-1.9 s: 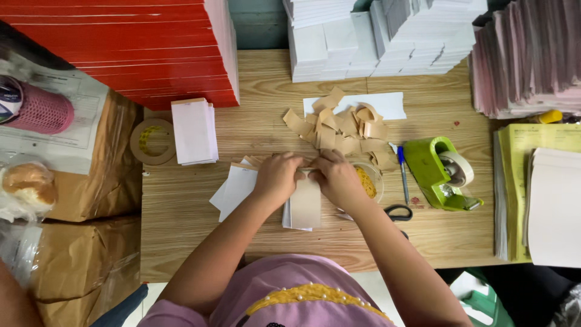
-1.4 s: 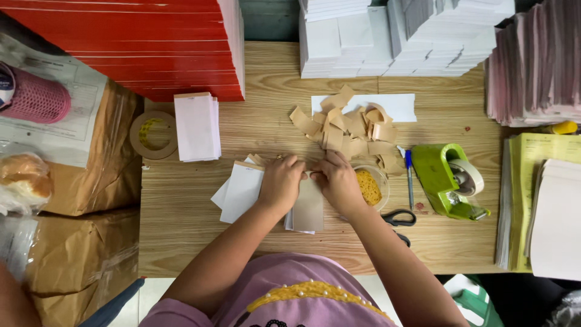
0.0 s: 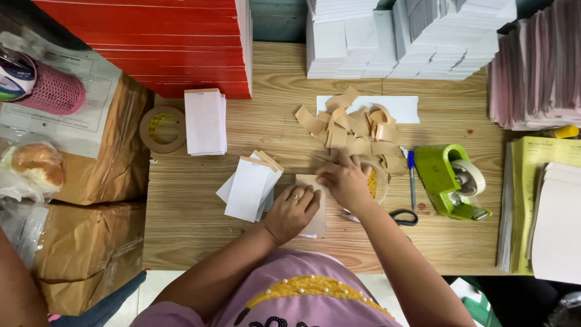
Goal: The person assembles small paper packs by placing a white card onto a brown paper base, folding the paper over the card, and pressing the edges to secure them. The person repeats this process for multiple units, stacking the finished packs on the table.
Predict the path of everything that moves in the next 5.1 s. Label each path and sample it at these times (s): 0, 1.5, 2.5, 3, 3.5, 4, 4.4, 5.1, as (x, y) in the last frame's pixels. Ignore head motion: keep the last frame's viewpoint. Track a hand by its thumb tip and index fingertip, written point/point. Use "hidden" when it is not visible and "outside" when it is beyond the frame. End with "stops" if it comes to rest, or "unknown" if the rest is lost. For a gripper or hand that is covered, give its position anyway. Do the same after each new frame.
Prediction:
small white paper pad with brown backing: (310, 204) (307, 176) (249, 184) stops
small white paper pad with brown backing: (298, 215) (298, 215) (313, 211) (318, 200) stops
brown paper tape strip: hidden hidden (366, 180) (380, 194) (365, 191) (360, 186) (312, 228) (319, 212)
left hand: (317, 199)/(318, 193) (297, 178)/(280, 159) (328, 202)/(339, 186) (373, 215)/(383, 188) (366, 188)/(359, 185) (349, 188)/(345, 186) (305, 228)/(299, 229) (312, 208)/(306, 210)
right hand: (317, 183)/(320, 175) (305, 203)/(309, 186) (370, 182)/(377, 165) (384, 186)/(396, 186) (370, 195)/(381, 181) (361, 209)/(370, 176) (320, 230)/(320, 227) (333, 211)/(331, 216)

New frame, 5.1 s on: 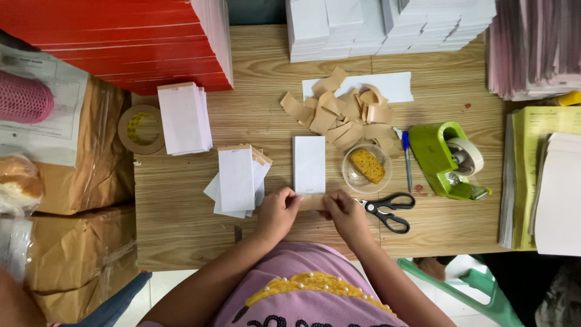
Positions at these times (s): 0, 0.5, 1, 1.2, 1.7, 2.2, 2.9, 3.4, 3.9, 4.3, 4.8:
small white paper pad with brown backing: (310, 165) (310, 165) (310, 165) (310, 165) (311, 163) (309, 165) (311, 166) (308, 184) (309, 187) stops
brown paper tape strip: (311, 202) (311, 200) (311, 199) (310, 198) (312, 198) (313, 200) (317, 191) (311, 156) (311, 160) (311, 163) (311, 167)
left hand: (303, 198)/(297, 201) (299, 194)/(292, 199) (300, 193)/(294, 198) (299, 191)/(294, 198) (305, 189)/(296, 197) (304, 200)/(293, 195) (315, 208)/(322, 195) (301, 156)/(310, 141) (308, 165)/(316, 156) (311, 185)/(320, 167) (323, 194)/(335, 183)
right hand: (325, 200)/(324, 205) (324, 196)/(323, 202) (323, 194)/(322, 200) (323, 194)/(321, 200) (320, 191)/(327, 193) (335, 196)/(330, 195) (323, 197)/(320, 192) (316, 162)/(317, 155) (318, 165)/(319, 161) (320, 187)/(319, 175) (342, 180)/(347, 179)

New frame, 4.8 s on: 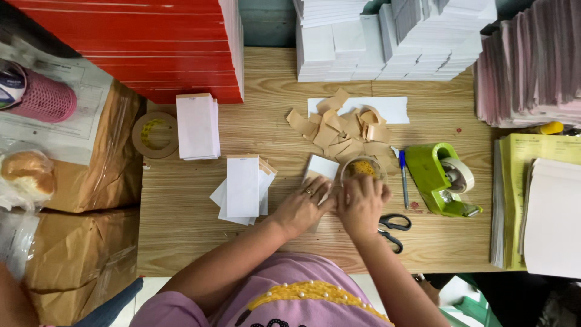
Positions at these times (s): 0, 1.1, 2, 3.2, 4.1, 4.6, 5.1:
small white paper pad with brown backing: (311, 199) (237, 182) stops
small white paper pad with brown backing: (322, 167) (322, 167) (322, 167) (324, 177) (319, 180) stops
brown paper tape strip: (314, 177) (236, 153) stops
brown paper tape strip: hidden (371, 158) (377, 174) (322, 208) (315, 215) stops
left hand: (325, 202)/(337, 193) (237, 196)/(243, 177) (368, 202)/(372, 172) (317, 201)/(312, 202) (306, 208)/(299, 211) stops
right hand: (343, 190)/(348, 189) (368, 167)/(376, 146) (376, 167)/(385, 168) (328, 214)/(329, 208) (327, 213)/(328, 219) stops

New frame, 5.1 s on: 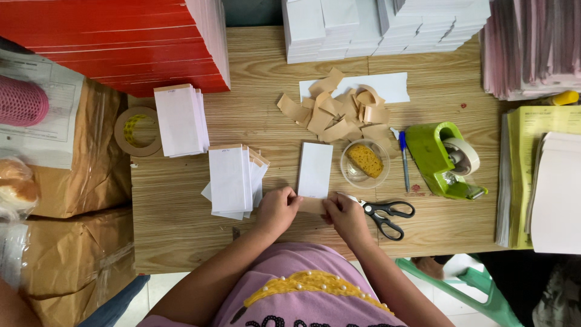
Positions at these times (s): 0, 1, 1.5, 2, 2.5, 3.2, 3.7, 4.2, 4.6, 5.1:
small white paper pad with brown backing: (315, 170) (315, 171) (314, 173) (313, 172) (313, 196) (313, 201) (312, 205) (306, 193) (304, 192) (301, 188)
brown paper tape strip: (312, 205) (312, 205) (318, 207) (322, 197) (313, 168) hidden hidden (304, 176) (307, 176) (311, 175)
left hand: (302, 199)/(295, 205) (297, 194)/(293, 201) (318, 205)/(310, 209) (317, 202)/(329, 190) (306, 167)/(312, 154) (315, 184)/(319, 174) (316, 195)/(321, 185) (321, 203)/(323, 196) (324, 209)/(324, 204) (318, 203)/(320, 195)
right hand: (325, 201)/(325, 208) (328, 199)/(328, 198) (324, 216)/(326, 195) (324, 199)/(328, 194) (319, 168)/(321, 165) (320, 183)/(318, 177) (319, 197)/(319, 190) (323, 178)/(325, 172) (297, 177)/(303, 167) (336, 151)/(332, 135)

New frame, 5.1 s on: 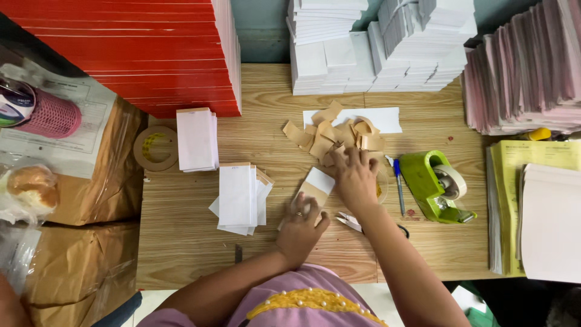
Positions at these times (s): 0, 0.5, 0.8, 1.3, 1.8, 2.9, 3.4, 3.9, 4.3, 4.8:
small white paper pad with brown backing: (304, 207) (298, 201) (282, 207) (234, 189) stops
small white paper pad with brown backing: (320, 180) (320, 180) (320, 180) (320, 180) (320, 180) (320, 180) (314, 189) (311, 193) (312, 185) (312, 185)
brown paper tape strip: hidden hidden (365, 169) (372, 184) (370, 183) (348, 186) (313, 217) (317, 226) (313, 219) (314, 217)
clear plastic bowl with yellow sponge: (379, 189) (379, 189) (379, 189) (379, 189) (365, 178) stops
left hand: (320, 220)/(322, 212) (313, 221)/(309, 193) (296, 204)/(299, 188) (233, 200)/(225, 166) (353, 211)/(365, 190) (346, 185)/(338, 187) (306, 219)/(303, 218) (310, 224)/(307, 224) (302, 214)/(299, 215) (304, 214)/(299, 216)
right hand: (337, 173)/(334, 159) (326, 171)/(336, 165) (363, 180)/(368, 157) (372, 188)/(382, 176) (376, 180)/(383, 178) (347, 203)/(350, 184) (325, 211)/(327, 201) (328, 222)/(332, 221) (325, 217)/(330, 221) (327, 212)/(332, 217)

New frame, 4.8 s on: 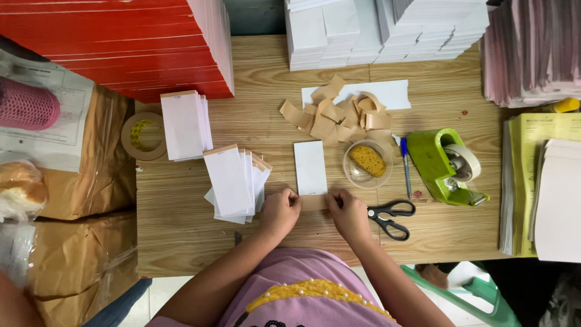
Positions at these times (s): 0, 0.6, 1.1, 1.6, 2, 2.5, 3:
small white paper pad with brown backing: (310, 168) (310, 168) (310, 168) (310, 168) (310, 169) (311, 173) (313, 214)
left hand: (302, 200)/(298, 202) (302, 198)/(296, 202) (303, 198)/(298, 203) (303, 198)/(299, 202) (297, 195)/(291, 202) (319, 208)/(315, 205) (309, 196)/(313, 175)
right hand: (326, 197)/(332, 202) (327, 196)/(331, 200) (314, 195)/(331, 196) (327, 194)/(329, 191) (327, 196)/(330, 195) (326, 218)/(322, 200) (321, 199)/(320, 191)

